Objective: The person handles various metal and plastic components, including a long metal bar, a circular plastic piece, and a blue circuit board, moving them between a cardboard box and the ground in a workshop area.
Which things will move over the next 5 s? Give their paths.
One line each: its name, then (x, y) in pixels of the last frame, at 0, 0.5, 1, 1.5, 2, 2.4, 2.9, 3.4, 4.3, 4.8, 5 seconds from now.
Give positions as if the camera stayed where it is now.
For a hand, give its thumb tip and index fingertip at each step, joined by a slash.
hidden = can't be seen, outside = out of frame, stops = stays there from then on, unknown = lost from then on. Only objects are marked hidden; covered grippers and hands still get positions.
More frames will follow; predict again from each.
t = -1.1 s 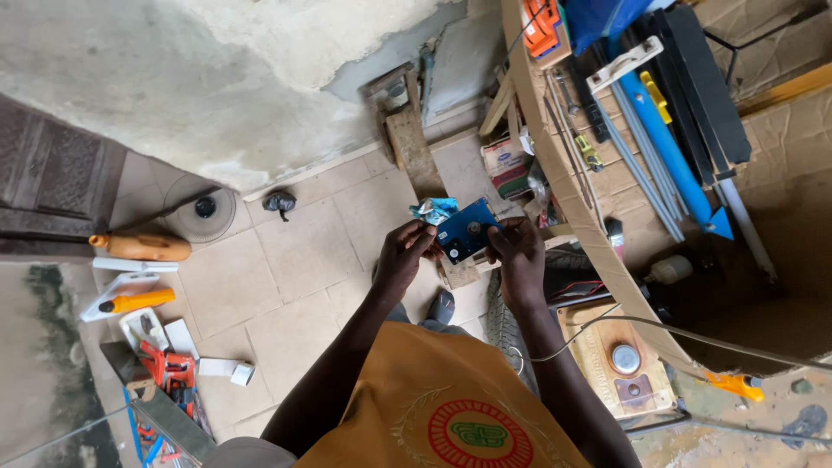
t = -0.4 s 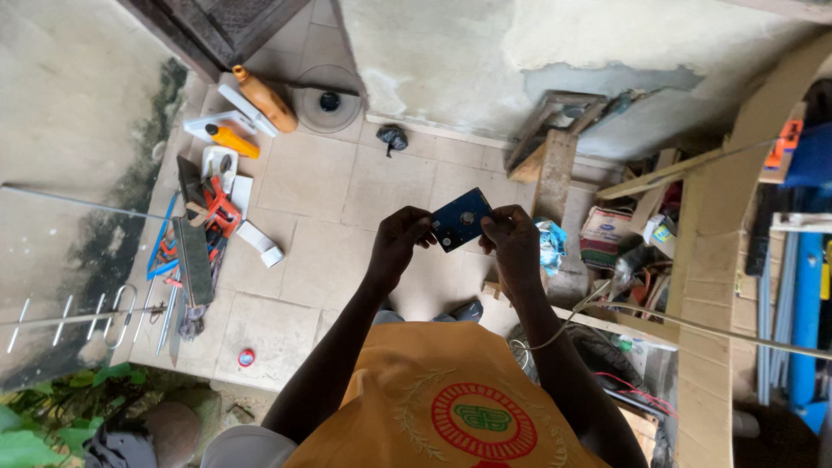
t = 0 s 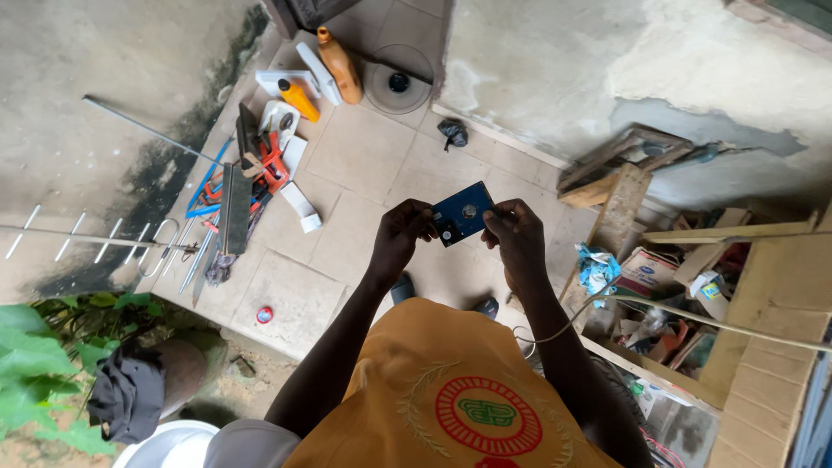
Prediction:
blue circuit board: (463, 213) (358, 193) (301, 141) (254, 124) (206, 92) (232, 87) (279, 107) (286, 120) (278, 115) stops
left hand: (427, 213)/(434, 215) (329, 202)/(334, 205) (265, 139)/(272, 144) (214, 122)/(225, 128) (160, 110)/(172, 110) (189, 101)/(199, 103) (241, 103)/(244, 102) (256, 114)/(260, 114) (240, 80)/(244, 80) (211, 45)/(214, 45) (198, 29)/(199, 27)
right hand: (486, 214)/(490, 214) (373, 183)/(380, 179) (310, 123)/(315, 129) (256, 105)/(257, 108) (210, 72)/(215, 77) (240, 78)/(244, 80) (286, 105)/(287, 107) (289, 120)/(289, 121) (269, 89)/(268, 93) (225, 28)/(226, 35) (210, 13)/(210, 21)

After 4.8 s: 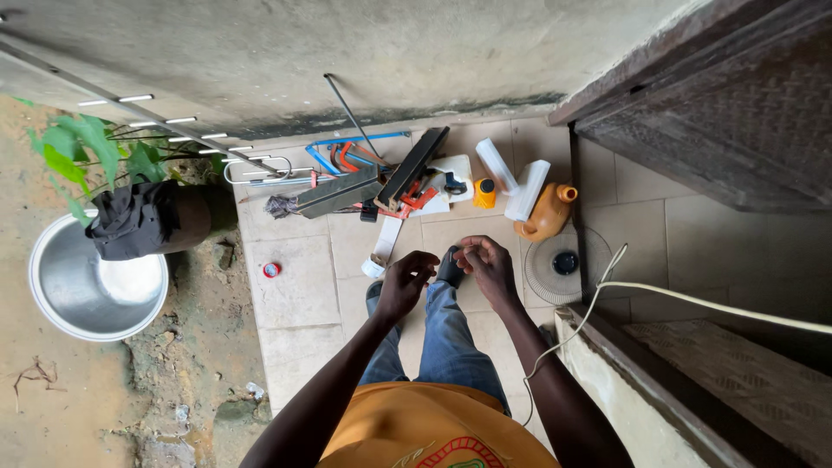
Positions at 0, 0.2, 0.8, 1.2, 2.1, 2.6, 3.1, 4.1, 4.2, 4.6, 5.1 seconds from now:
left hand: (431, 267)/(437, 261) (431, 276)/(438, 265) (380, 322)/(380, 310) (314, 419)/(315, 404) outside outside outside outside outside outside outside
right hand: (466, 249)/(461, 244) (464, 254)/(458, 247) (412, 296)/(407, 290) (357, 397)/(353, 387) outside outside outside outside outside outside outside

